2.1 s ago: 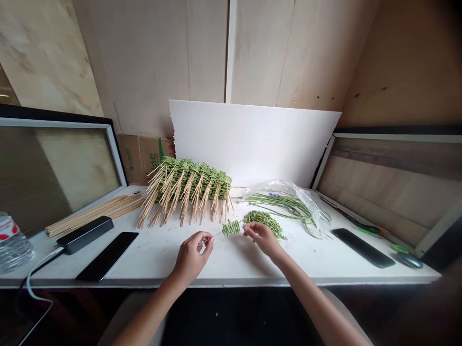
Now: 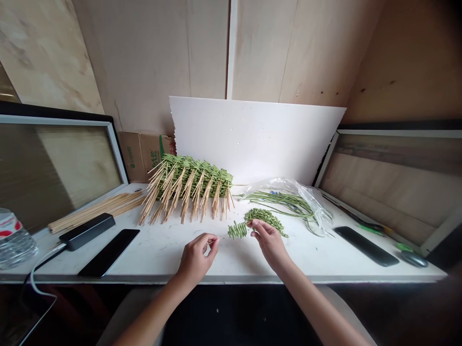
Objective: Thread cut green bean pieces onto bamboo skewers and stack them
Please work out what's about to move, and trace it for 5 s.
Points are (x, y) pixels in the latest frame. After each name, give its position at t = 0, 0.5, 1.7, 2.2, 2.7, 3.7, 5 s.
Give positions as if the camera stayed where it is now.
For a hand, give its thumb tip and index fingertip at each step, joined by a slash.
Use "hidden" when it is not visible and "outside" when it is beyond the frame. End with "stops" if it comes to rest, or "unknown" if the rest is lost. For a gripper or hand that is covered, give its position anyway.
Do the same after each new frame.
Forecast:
bamboo skewer with green bean pieces: (235, 232) (237, 233) (230, 228) (209, 229) (206, 239) (206, 239) (202, 237)
left hand: (216, 241)/(218, 243) (217, 244)/(219, 246) (212, 238)/(213, 239) (194, 233)/(192, 236) (192, 239)/(190, 244) (193, 238)/(191, 243) (219, 216)/(222, 208)
right hand: (254, 222)/(249, 223) (252, 225)/(248, 226) (248, 228)/(242, 232) (294, 205)/(291, 203) (279, 207)/(280, 203) (293, 193)/(291, 195) (222, 204)/(220, 204)

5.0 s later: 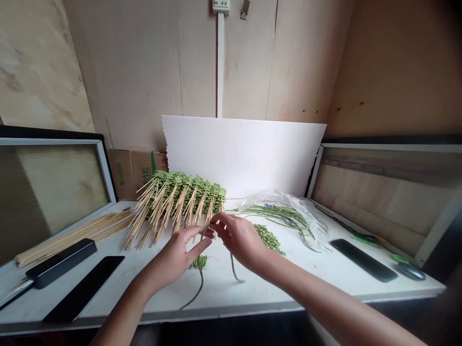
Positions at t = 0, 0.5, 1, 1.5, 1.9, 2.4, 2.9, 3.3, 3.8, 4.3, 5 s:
long green bean: (207, 230) (196, 251) (190, 267) (188, 274) (162, 279) (168, 287) (169, 282) (169, 282) (168, 282) (166, 284) (171, 284)
left hand: (209, 239)/(213, 229) (175, 239)/(179, 242) (221, 273)/(225, 258) (218, 276)/(219, 272) (226, 279)/(229, 283) (229, 278)/(232, 291) (221, 258)/(230, 256) (226, 266)/(229, 248) (226, 269)/(228, 257) (226, 267)/(225, 270) (231, 269)/(232, 268)
right hand: (213, 225)/(211, 225) (235, 268)/(227, 272) (225, 267)/(222, 266) (233, 274)/(231, 268) (230, 279)/(226, 274) (236, 276)/(234, 279) (238, 265)/(240, 267) (237, 275)/(232, 258) (242, 279)/(245, 279) (246, 253)/(251, 262) (235, 269)/(233, 266)

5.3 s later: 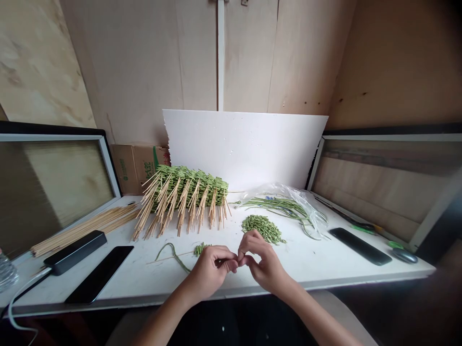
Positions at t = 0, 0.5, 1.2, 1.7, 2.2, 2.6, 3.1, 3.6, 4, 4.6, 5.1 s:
long green bean: (186, 268) (188, 268) (183, 269) (185, 266) (187, 261) stops
left hand: (238, 260)/(239, 274) (241, 259)/(245, 267) (234, 250)/(237, 249) (236, 252)/(234, 243) (238, 253)/(238, 254) (238, 253)/(236, 262) (235, 248)/(236, 251) (234, 250)/(237, 250) (234, 251)/(234, 250) (235, 254)/(236, 257) (232, 247)/(231, 251)
right hand: (239, 253)/(240, 264) (243, 243)/(242, 243) (251, 233)/(249, 245) (237, 250)/(236, 249) (238, 254)/(237, 252) (241, 256)/(239, 260) (249, 236)/(253, 249) (252, 232)/(248, 248) (238, 246)/(237, 249) (238, 250)/(237, 256) (247, 238)/(248, 239)

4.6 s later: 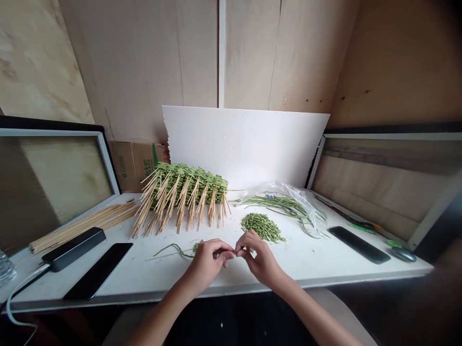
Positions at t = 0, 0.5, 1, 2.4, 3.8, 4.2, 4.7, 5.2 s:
left hand: (234, 252)/(235, 255) (231, 245)/(230, 248) (232, 248)/(232, 252) (236, 250)/(236, 259) (231, 249)/(235, 246) (231, 251)/(235, 247) (233, 253)/(234, 242) (232, 250)/(234, 253)
right hand: (237, 248)/(236, 254) (246, 236)/(247, 237) (251, 232)/(256, 248) (235, 251)/(236, 254) (245, 264)/(249, 263) (255, 243)/(256, 249) (240, 245)/(239, 249) (242, 245)/(240, 246)

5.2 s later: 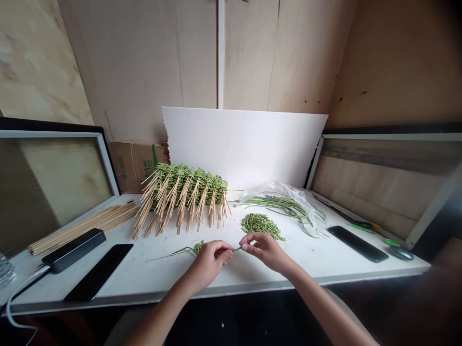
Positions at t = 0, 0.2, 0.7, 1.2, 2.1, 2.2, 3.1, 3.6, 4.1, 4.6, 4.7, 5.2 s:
long green bean: (191, 251) (192, 249) (186, 260) (186, 261) (184, 260) (184, 255) (191, 259) (218, 255) (218, 255) (221, 251) stops
left hand: (233, 250)/(235, 253) (234, 250)/(236, 252) (236, 254)/(239, 257) (235, 250)/(238, 256) (236, 255)/(237, 254) (237, 257)/(235, 240) (234, 253)/(239, 257) (232, 253)/(237, 259) (237, 252)/(237, 255) (229, 248)/(237, 244) (230, 249)/(236, 239) (232, 249)/(233, 251)
right hand: (242, 245)/(241, 246) (238, 251)/(239, 251) (239, 249)/(237, 254) (246, 241)/(247, 246) (246, 240)/(247, 246) (242, 244)/(241, 249) (237, 257)/(236, 255) (243, 248)/(242, 249) (250, 240)/(253, 245) (252, 232)/(252, 242) (247, 236)/(245, 241) (236, 251)/(234, 246)

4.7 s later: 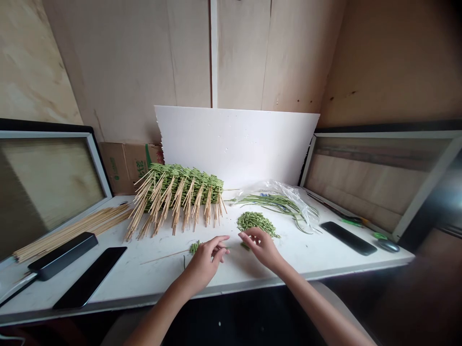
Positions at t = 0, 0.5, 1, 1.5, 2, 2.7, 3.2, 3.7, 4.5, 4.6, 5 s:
left hand: (225, 248)/(231, 238) (228, 248)/(229, 250) (224, 257)/(232, 268) (228, 251)/(234, 254) (229, 250)/(233, 253) (229, 251)/(234, 254) (230, 251)/(234, 254) (230, 253)/(234, 256) (227, 249)/(231, 241) (226, 248)/(230, 246) (228, 251)/(232, 254)
right hand: (242, 234)/(241, 240) (231, 250)/(230, 245) (234, 252)/(234, 259) (246, 235)/(247, 238) (247, 231)/(250, 245) (250, 236)/(248, 239) (249, 239)/(252, 245) (256, 225)/(256, 239) (232, 248)/(230, 247) (234, 245)/(232, 243) (230, 254)/(230, 252)

